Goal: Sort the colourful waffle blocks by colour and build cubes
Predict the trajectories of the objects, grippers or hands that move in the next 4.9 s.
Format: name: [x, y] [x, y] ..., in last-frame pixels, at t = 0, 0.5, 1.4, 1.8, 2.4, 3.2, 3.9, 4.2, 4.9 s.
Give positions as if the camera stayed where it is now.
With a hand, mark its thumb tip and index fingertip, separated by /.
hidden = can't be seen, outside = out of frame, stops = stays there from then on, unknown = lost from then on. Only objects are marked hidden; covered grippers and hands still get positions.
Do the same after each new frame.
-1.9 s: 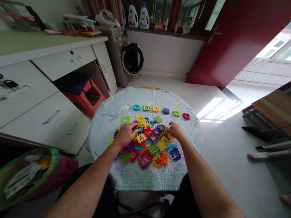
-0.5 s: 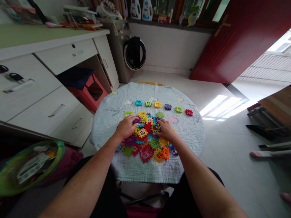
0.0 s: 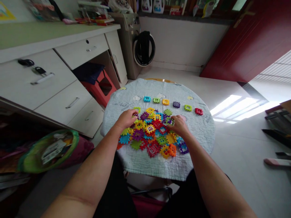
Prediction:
green waffle block: [170, 122] [171, 122] [168, 122] [166, 124] [164, 123] [156, 123] [155, 124] [154, 126] [159, 100]
left hand: [137, 117]/[140, 114] [136, 121]/[137, 115] [139, 123]/[144, 112] [136, 120]/[140, 114] [139, 116]/[142, 111] [151, 120]/[153, 116] [157, 123]/[155, 118] [156, 124]/[155, 120] [133, 106]/[132, 103]
right hand: [167, 125]/[170, 119] [166, 124]/[171, 121] [165, 126]/[166, 119] [165, 127]/[163, 119] [161, 127]/[160, 118] [155, 128]/[154, 118] [155, 129]/[152, 118] [155, 130]/[153, 121] [158, 104]/[160, 98]

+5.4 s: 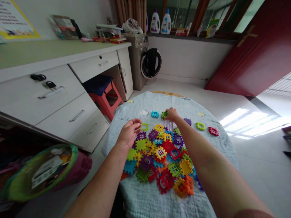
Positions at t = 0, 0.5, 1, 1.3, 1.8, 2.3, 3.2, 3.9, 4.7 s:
left hand: [141, 125]/[140, 121] [142, 125]/[141, 121] [139, 143]/[144, 136] [141, 149]/[145, 141] [147, 140]/[146, 136] [153, 136]/[151, 133] [142, 141]/[144, 138] [154, 143]/[156, 135] [141, 139]/[147, 133]
right hand: [165, 119]/[166, 112] [167, 118]/[170, 108] [184, 170]/[179, 157] [171, 188]/[167, 162] [168, 173]/[163, 159] [181, 157]/[178, 148] [186, 154]/[183, 148] [189, 155]/[186, 148] [189, 154]/[185, 148]

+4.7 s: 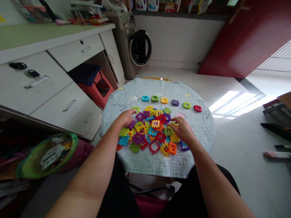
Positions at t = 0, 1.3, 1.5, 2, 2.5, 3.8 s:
purple waffle block: hidden [131, 124] [130, 122] [129, 117] [128, 113] [148, 122]
left hand: [132, 119]/[137, 114] [157, 129]/[161, 122] [144, 113]/[145, 108] [131, 124]/[133, 117] [131, 119]/[132, 111] [153, 127]/[151, 117]
right hand: [172, 125]/[170, 121] [168, 128]/[166, 122] [170, 126]/[168, 121] [159, 131]/[159, 122] [165, 126]/[166, 117] [164, 128]/[163, 119]

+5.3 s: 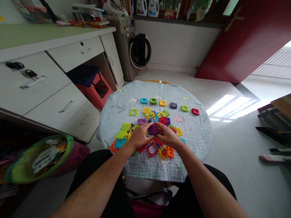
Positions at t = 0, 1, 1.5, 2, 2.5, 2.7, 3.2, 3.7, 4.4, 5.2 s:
purple waffle block: [153, 130] [133, 100] stops
purple waffle block: [154, 130] [133, 101] stops
left hand: [155, 136]/[155, 124] [132, 105]/[133, 99] [133, 104]/[137, 99] [133, 103]/[136, 100] [133, 103]/[136, 99] [132, 103]/[137, 95] [139, 123]/[144, 115] [140, 133]/[143, 126] [156, 115]/[157, 111] [151, 128]/[154, 128]
right hand: [157, 137]/[151, 124] [161, 129]/[160, 120] [162, 129]/[161, 120] [163, 128]/[160, 121] [163, 129]/[161, 121] [163, 128]/[162, 121] [176, 124]/[175, 119] [161, 131]/[162, 122] [162, 131]/[158, 130] [169, 130]/[164, 126]

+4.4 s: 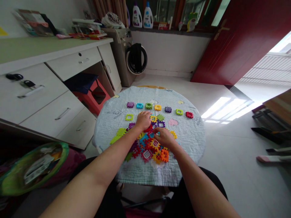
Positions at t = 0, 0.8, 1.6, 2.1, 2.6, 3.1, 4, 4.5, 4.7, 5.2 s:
orange waffle block: [165, 156] [165, 156] [165, 156] [165, 156] [165, 156] [166, 150] [161, 137] [166, 130] [167, 130] [161, 131]
orange waffle block: hidden hidden hidden hidden hidden [116, 146] [116, 146] [117, 142] [118, 140] [120, 133]
left hand: [151, 120]/[152, 115] [145, 133]/[148, 133] [144, 128]/[143, 123] [129, 151]/[127, 133] [125, 147]/[130, 134] [126, 128]/[125, 122] [113, 122]/[115, 120] [117, 147]/[116, 140] [118, 146]/[117, 138] [125, 138]/[125, 132]
right hand: [155, 135]/[153, 134] [163, 134]/[159, 130] [163, 132]/[160, 128] [155, 153]/[154, 136] [157, 139]/[155, 131] [162, 150]/[165, 145] [157, 143]/[160, 133] [161, 133]/[164, 126] [159, 134]/[163, 127] [155, 136]/[157, 129]

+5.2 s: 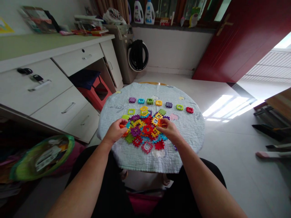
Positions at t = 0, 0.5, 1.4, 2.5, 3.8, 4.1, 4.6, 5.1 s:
orange waffle block: [162, 124] [143, 127] [147, 128] [146, 127] [122, 99] [122, 99] [122, 98] hidden
orange waffle block: [123, 125] [140, 126] [146, 129] [147, 129] [123, 101] [123, 101] [122, 101] hidden
left hand: [128, 129]/[128, 124] [141, 129]/[143, 116] [148, 130]/[149, 123] [146, 134]/[149, 125] [119, 104]/[123, 98] [119, 104]/[122, 100] [120, 103]/[124, 95] [132, 104]/[133, 99]
right hand: [156, 128]/[158, 121] [142, 134]/[143, 127] [147, 133]/[145, 124] [149, 133]/[147, 124] [152, 130]/[149, 122] stops

